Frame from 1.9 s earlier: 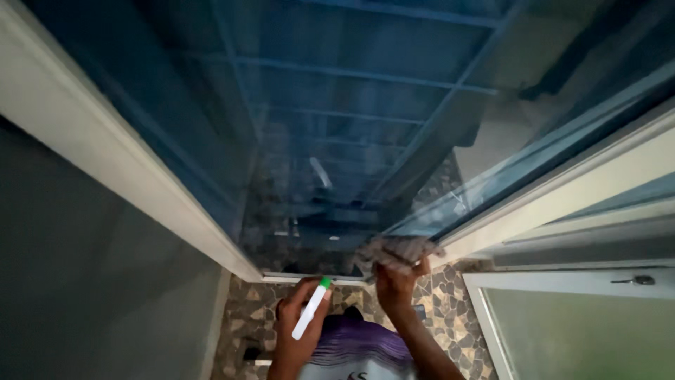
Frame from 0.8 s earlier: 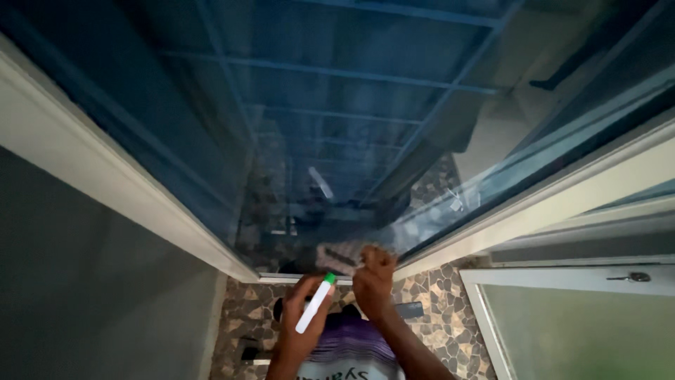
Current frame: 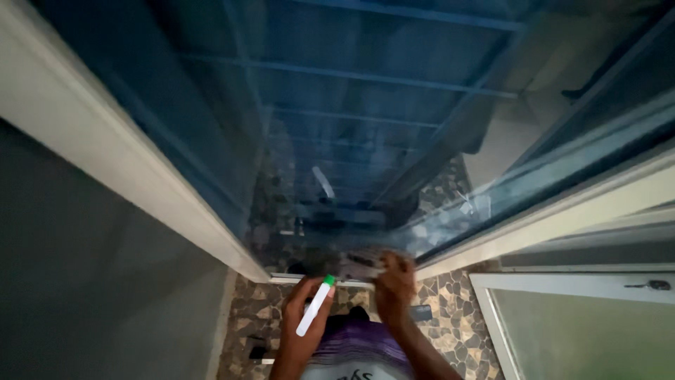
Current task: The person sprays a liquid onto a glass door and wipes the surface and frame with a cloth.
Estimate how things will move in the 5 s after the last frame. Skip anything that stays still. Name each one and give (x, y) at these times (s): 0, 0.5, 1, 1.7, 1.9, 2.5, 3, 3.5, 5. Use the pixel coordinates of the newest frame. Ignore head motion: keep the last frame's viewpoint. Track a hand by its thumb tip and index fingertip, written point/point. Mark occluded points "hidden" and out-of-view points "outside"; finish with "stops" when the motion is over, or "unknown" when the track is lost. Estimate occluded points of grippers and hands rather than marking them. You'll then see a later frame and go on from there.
white spray bottle with green nozzle: (314, 308) (306, 311) (288, 320) (280, 320) (282, 321) (275, 322) (277, 327) (288, 320) (275, 326)
checkered cloth: (369, 263) (356, 248) (451, 234) (439, 233) (342, 245) (365, 222) (430, 227) (405, 240) (392, 204)
left hand: (331, 288)/(329, 280) (323, 290)/(322, 282) (304, 298)/(304, 291) (295, 296)/(294, 288) (297, 298)/(297, 289) (289, 300)/(288, 291) (293, 304)/(291, 292) (304, 297)/(305, 289) (286, 301)/(284, 297)
right hand: (372, 263)/(374, 276) (369, 257)/(369, 261) (436, 241)/(436, 242) (433, 234)/(424, 242) (348, 253)/(347, 263) (367, 231)/(362, 239) (413, 236)/(415, 239) (402, 248)/(401, 256) (385, 217)/(387, 223)

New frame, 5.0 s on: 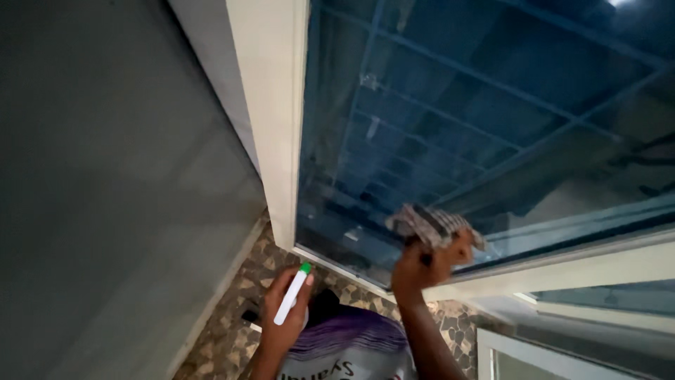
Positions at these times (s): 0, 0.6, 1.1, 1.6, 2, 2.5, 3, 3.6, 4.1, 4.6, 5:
white spray bottle with green nozzle: (291, 298) (285, 296) (270, 289) (258, 286) (249, 287) (237, 294) (229, 292) (231, 293) (249, 289) (232, 300) (223, 301)
checkered cloth: (432, 227) (431, 247) (406, 261) (352, 236) (409, 224) (405, 237) (343, 227) (315, 211) (351, 241) (301, 194) (362, 203)
left hand: (309, 279)/(307, 274) (304, 276)/(306, 274) (291, 270)/(293, 266) (281, 267)/(280, 267) (269, 268)/(269, 264) (257, 274)/(259, 271) (247, 272)/(249, 268) (249, 269)/(249, 267) (267, 269)/(271, 267) (249, 280)/(249, 273) (239, 279)/(238, 280)
right hand: (421, 237)/(422, 243) (414, 254)/(412, 261) (391, 259)/(409, 257) (357, 248)/(353, 246) (385, 229)/(383, 232) (398, 242)/(398, 240) (342, 243)/(343, 242) (319, 232)/(315, 226) (355, 259)/(351, 253) (302, 216)/(296, 208) (355, 220)/(358, 225)

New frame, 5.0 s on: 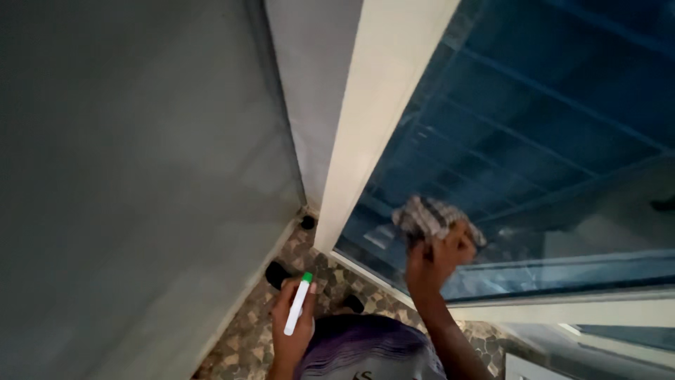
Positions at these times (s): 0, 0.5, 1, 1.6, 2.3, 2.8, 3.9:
white spray bottle with green nozzle: (296, 308) (318, 303) (322, 300) (331, 296) (317, 301) (311, 291) (334, 299)
checkered cloth: (433, 221) (403, 240) (362, 195) (391, 245) (367, 201) (450, 219) (377, 235)
left hand: (312, 288)/(310, 288) (334, 281)/(333, 277) (340, 281)/(340, 278) (352, 278)/(352, 278) (335, 281)/(334, 279) (329, 274)/(329, 273) (354, 282)/(354, 277)
right hand: (426, 238)/(428, 242) (409, 258)/(406, 248) (369, 216)/(368, 212) (401, 269)/(396, 254) (368, 218)/(368, 221) (434, 232)/(435, 226) (387, 259)/(384, 244)

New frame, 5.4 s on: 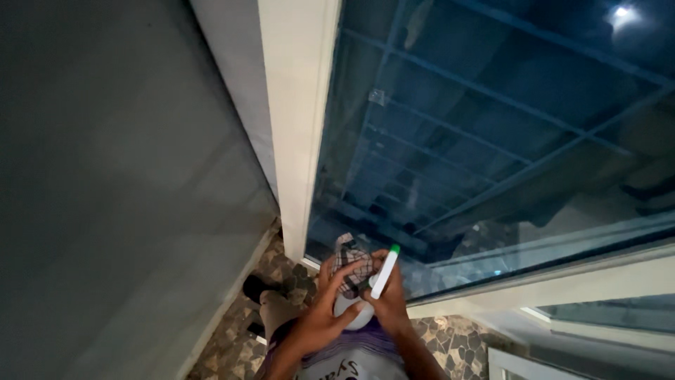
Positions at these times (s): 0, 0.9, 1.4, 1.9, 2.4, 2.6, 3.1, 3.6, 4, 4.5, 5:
white spray bottle with green nozzle: (369, 294) (376, 286) (373, 301) (370, 313) (367, 329) (367, 329) (412, 334) (438, 343) (443, 348) (430, 341) (426, 335)
checkered cloth: (351, 265) (318, 270) (323, 202) (332, 227) (336, 255) (354, 233) (331, 236) (342, 265) (423, 289) (357, 250) (335, 243)
left hand: (367, 305)/(360, 261) (319, 270)/(303, 247) (331, 218)/(311, 200) (340, 245)/(332, 225) (341, 267)/(339, 247) (357, 251)/(350, 234) (340, 254)/(337, 239) (346, 272)/(352, 255) (413, 289)/(421, 287) (364, 258)/(354, 238) (343, 256)/(340, 236)
right hand: (365, 293)/(377, 254) (377, 275)/(370, 231) (369, 276)/(374, 251) (382, 290)/(386, 271) (377, 306)/(379, 290) (391, 307)/(387, 291) (420, 309)/(414, 295) (450, 318)/(441, 306) (463, 333)/(455, 315) (447, 320)/(440, 308) (438, 315)/(433, 303)

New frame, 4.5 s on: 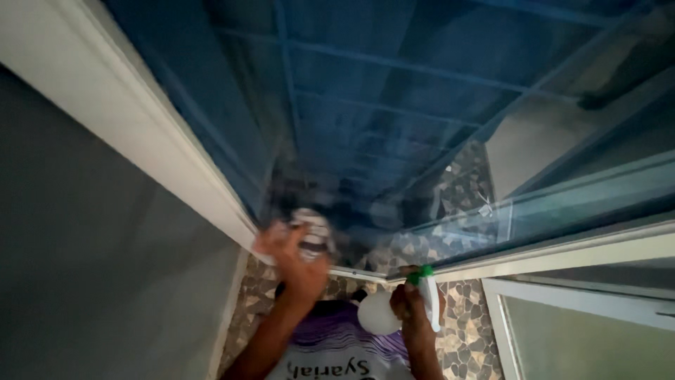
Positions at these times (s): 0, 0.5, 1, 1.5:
checkered cloth: (308, 234) (285, 233) (303, 238) (355, 244)
left hand: (319, 240)/(301, 223) (298, 243)/(286, 225) (309, 241)/(312, 228) (361, 244)/(363, 239)

